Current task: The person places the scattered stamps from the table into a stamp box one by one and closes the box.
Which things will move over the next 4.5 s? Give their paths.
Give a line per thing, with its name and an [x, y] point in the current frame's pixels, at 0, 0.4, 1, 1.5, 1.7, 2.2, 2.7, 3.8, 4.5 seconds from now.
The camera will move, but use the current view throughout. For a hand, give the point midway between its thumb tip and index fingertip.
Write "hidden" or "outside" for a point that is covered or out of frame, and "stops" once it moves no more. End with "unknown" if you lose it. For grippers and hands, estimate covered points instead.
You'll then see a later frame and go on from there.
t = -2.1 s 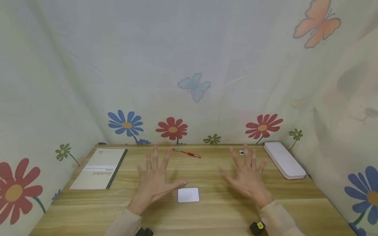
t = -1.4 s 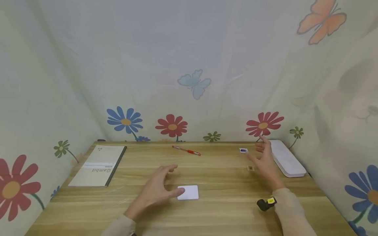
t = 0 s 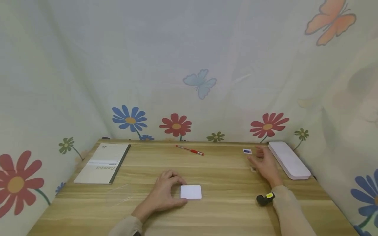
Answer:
white stamp with blue picture: [247, 151] [247, 151] [247, 153] [249, 155] [249, 156] [250, 155] [245, 152] [224, 158] [202, 174]
right hand: [247, 151] [245, 150] [242, 152] [242, 154] [243, 155] [244, 154] [241, 150] [221, 156] [199, 170]

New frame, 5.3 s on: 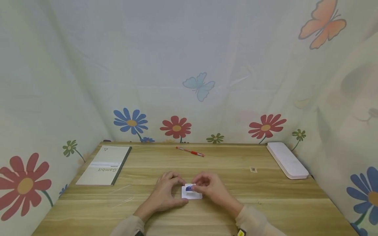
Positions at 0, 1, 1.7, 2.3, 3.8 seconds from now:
right hand: [188, 183] [186, 188] [186, 187] [186, 186] [246, 148]

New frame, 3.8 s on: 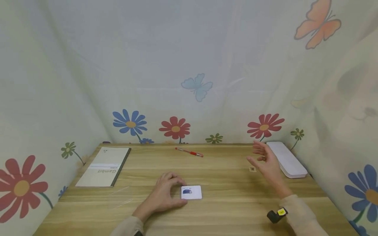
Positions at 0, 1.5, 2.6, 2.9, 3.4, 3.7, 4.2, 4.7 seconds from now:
small brown stamp: [252, 169] [252, 169] [252, 170] [253, 169] [252, 168] [248, 164] [237, 159] [216, 169]
right hand: [245, 148] [246, 164] [246, 168] [246, 167] [246, 164] [243, 160] [232, 156] [212, 166]

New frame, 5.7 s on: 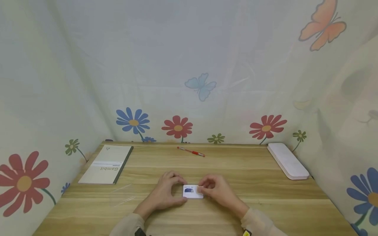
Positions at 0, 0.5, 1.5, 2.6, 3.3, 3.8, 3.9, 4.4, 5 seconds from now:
left hand: [184, 190] [184, 190] [184, 190] [184, 190] [184, 189] [181, 179] [178, 174] [154, 165] [130, 180]

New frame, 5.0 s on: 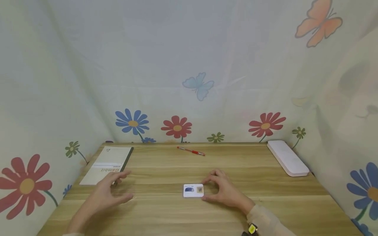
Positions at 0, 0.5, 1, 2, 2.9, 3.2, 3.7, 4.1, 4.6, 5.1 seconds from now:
clear plastic box lid: [126, 195] [126, 195] [125, 194] [127, 193] [159, 178] [174, 176] [190, 181] [193, 186] stops
left hand: [130, 181] [129, 190] [128, 191] [129, 192] [160, 177] [175, 174] [189, 179] [193, 185] stops

